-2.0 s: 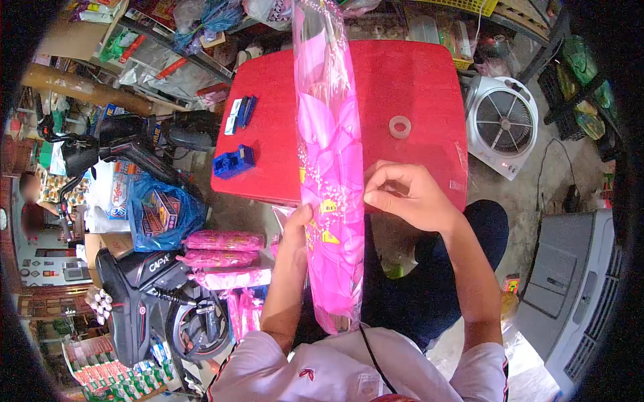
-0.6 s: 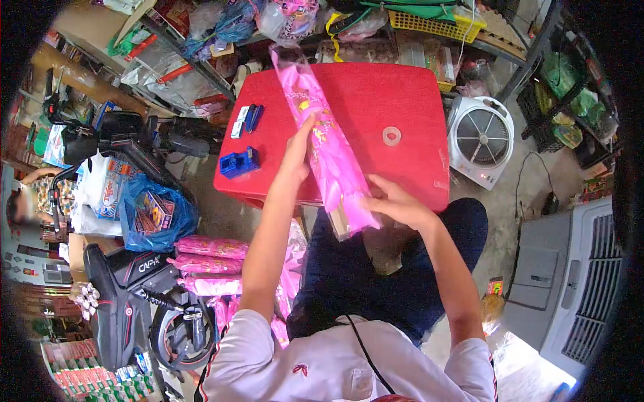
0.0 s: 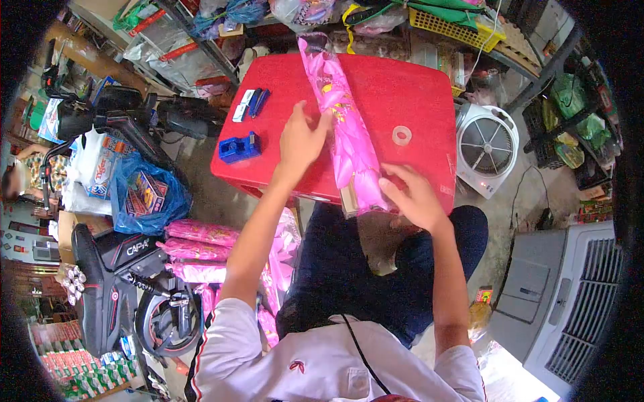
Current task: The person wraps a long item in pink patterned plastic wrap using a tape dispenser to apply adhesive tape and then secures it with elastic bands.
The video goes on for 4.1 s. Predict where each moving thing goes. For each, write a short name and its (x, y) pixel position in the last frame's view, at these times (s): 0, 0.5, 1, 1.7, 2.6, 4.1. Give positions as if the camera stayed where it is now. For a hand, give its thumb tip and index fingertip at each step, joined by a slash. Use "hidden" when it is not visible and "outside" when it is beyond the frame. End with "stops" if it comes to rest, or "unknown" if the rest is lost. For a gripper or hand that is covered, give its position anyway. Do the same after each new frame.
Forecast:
roll of clear tape: (401, 135) (401, 135) (401, 135) (399, 135) (376, 202) (350, 241)
left hand: (330, 116)/(308, 108) (349, 222)/(339, 219) (344, 218)/(337, 216) (345, 217)/(335, 197) (372, 208)/(370, 191) (357, 255)/(359, 217)
right hand: (381, 185)/(386, 165) (390, 217)/(398, 206) (389, 213)/(398, 206) (404, 150)/(402, 138) (407, 201)/(404, 181) (370, 232)/(370, 226)

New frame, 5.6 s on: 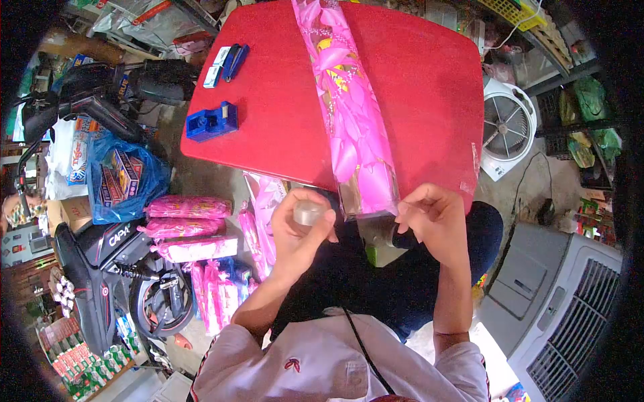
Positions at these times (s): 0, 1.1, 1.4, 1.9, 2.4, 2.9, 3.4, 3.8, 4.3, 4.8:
roll of clear tape: (309, 212) (301, 207) (303, 206) (307, 206) (310, 207) (308, 211) (313, 212) (319, 211) (327, 208) (331, 206)
left hand: (331, 211)/(322, 203) (325, 204)/(312, 202) (327, 202)/(313, 202) (330, 203)/(318, 203) (332, 205)/(323, 204) (323, 211)/(319, 209) (326, 212)/(321, 206) (327, 211)/(326, 205) (334, 208)/(336, 203) (337, 207)/(341, 203)
right hand: (400, 207)/(401, 207) (395, 200)/(399, 205) (394, 200)/(399, 204) (393, 200)/(398, 205) (411, 199)/(415, 205) (363, 232)/(361, 222) (372, 204)/(356, 199) (368, 205)/(357, 199) (368, 205)/(356, 199) (344, 226)/(348, 209)

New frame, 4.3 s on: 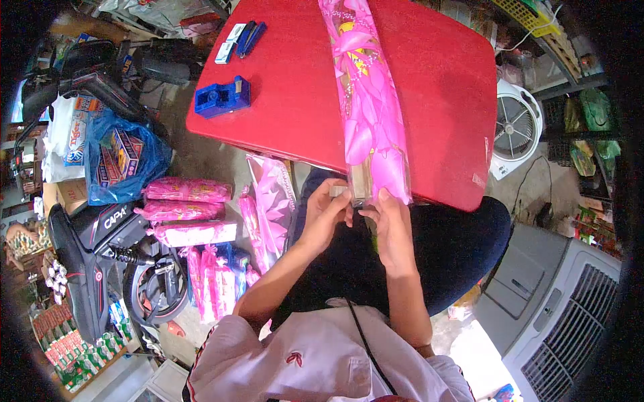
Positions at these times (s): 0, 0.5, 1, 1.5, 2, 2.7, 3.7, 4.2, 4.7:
long pink plastic-wrapped package: (368, 80) (368, 80) (366, 79) (368, 80) (371, 82) (366, 81) (335, 77) (296, 64) (303, 62)
roll of clear tape: (340, 192) (344, 190) (347, 193) (348, 193) (356, 195) (366, 198) (352, 191) (354, 194) (366, 193)
left hand: (347, 192)/(349, 187) (350, 191)/(353, 187) (339, 192)/(324, 172) (371, 225)/(358, 188) (374, 198)/(358, 157) (330, 193)/(333, 171) (271, 192)/(272, 192) (235, 189)/(260, 172) (267, 169)/(252, 151)
right hand: (384, 189)/(370, 184) (357, 211)/(361, 193) (355, 199)/(356, 192) (356, 202)/(359, 187) (362, 199)/(363, 188) (354, 201)/(355, 190) (356, 202)/(360, 187) (358, 204)/(362, 190) (368, 204)/(374, 189)

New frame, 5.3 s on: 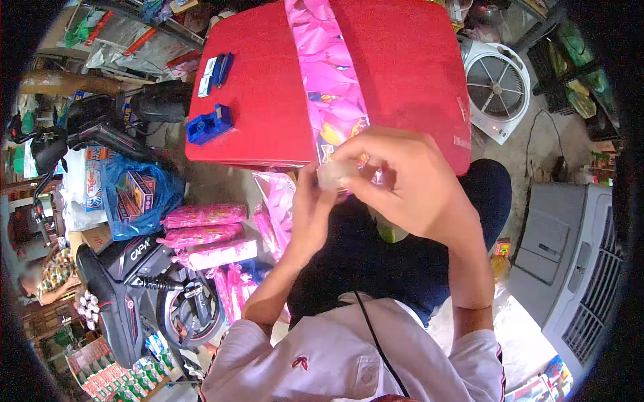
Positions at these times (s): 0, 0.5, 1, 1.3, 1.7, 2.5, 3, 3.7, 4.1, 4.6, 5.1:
long pink plastic-wrapped package: (328, 72) (320, 74) (325, 71) (329, 72) (330, 74) (319, 81) (317, 81) (316, 82) (319, 81) (317, 82) (315, 85)
roll of clear tape: (337, 175) (316, 181) (305, 185) (305, 181) (294, 181) (292, 192) stops
left hand: (334, 184)/(324, 162) (307, 178)/(315, 172) (322, 185)/(330, 180) (326, 183)/(326, 186) (318, 178)/(314, 184) (317, 189)/(314, 196) stops
right hand: (354, 183)/(346, 161) (321, 190)/(314, 162) (352, 143)/(339, 115) (351, 147)/(341, 125) (357, 144)/(347, 127) (348, 196)/(384, 147) (350, 192)/(350, 143) (356, 188)/(351, 150) (356, 189)/(351, 150) (354, 187)/(350, 148) (356, 198)/(353, 174)

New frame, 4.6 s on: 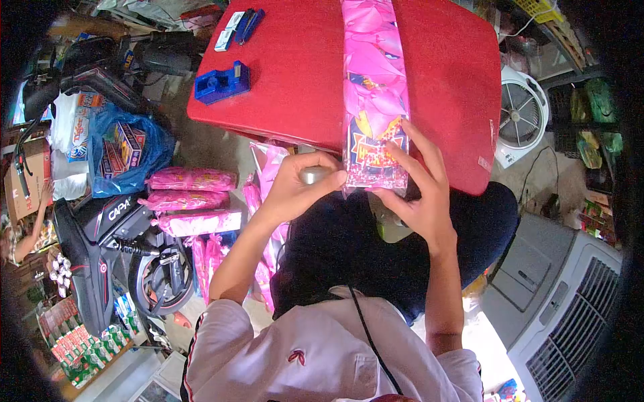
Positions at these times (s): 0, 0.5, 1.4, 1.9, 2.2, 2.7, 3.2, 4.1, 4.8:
long pink plastic-wrapped package: (375, 66) (372, 68) (370, 66) (370, 66) (369, 65) (378, 65) (398, 75) (437, 76) (427, 72)
roll of clear tape: (316, 176) (315, 177) (320, 175) (320, 173) (331, 171) (343, 175) (363, 185) (456, 187) (419, 186)
left hand: (343, 177)/(336, 180) (342, 177)/(335, 182) (339, 174)/(339, 177) (334, 173)/(335, 173) (344, 171)/(353, 167) (354, 172)/(364, 175) (387, 185)/(382, 191) (467, 188)/(445, 175) (442, 183)/(433, 188)
right hand: (381, 187)/(391, 147) (383, 200)/(389, 176) (375, 194)/(368, 180) (376, 194)/(365, 181) (375, 193)/(368, 179) (379, 183)/(390, 162) (386, 182)/(433, 168) (474, 210)/(511, 167) (442, 187)/(489, 146)

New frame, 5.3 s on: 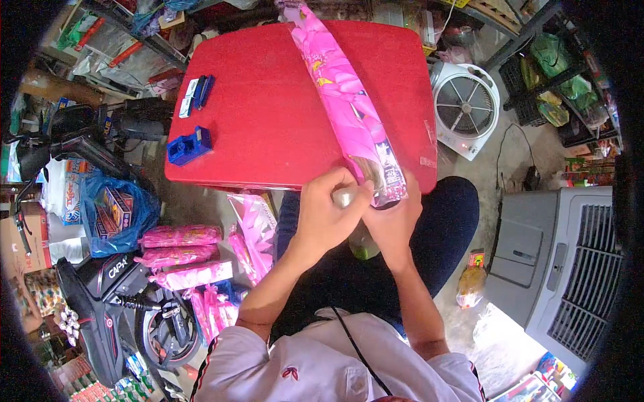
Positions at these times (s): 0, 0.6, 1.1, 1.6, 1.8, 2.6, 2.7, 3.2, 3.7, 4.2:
long pink plastic-wrapped package: (342, 92) (347, 94) (354, 95) (358, 99) stops
roll of clear tape: (345, 197) (338, 195) (335, 200) (342, 198) (343, 196) (339, 192) (338, 192) (339, 191) (327, 193) (317, 188)
left hand: (365, 186)/(354, 198) (361, 190)/(361, 196) (356, 195)/(358, 206) (366, 195)/(365, 204) (366, 193)/(365, 200) (361, 188)/(356, 198) (361, 189)/(355, 199) (363, 190)/(355, 197) (352, 195)/(347, 202) (341, 186)/(339, 190)
right hand: (356, 191)/(394, 167) (357, 191)/(391, 167) (363, 185)/(390, 168) (371, 184)/(402, 163) (372, 183)/(407, 160) (390, 183)/(402, 156) (384, 182)/(398, 156) (400, 177)/(394, 165) stops

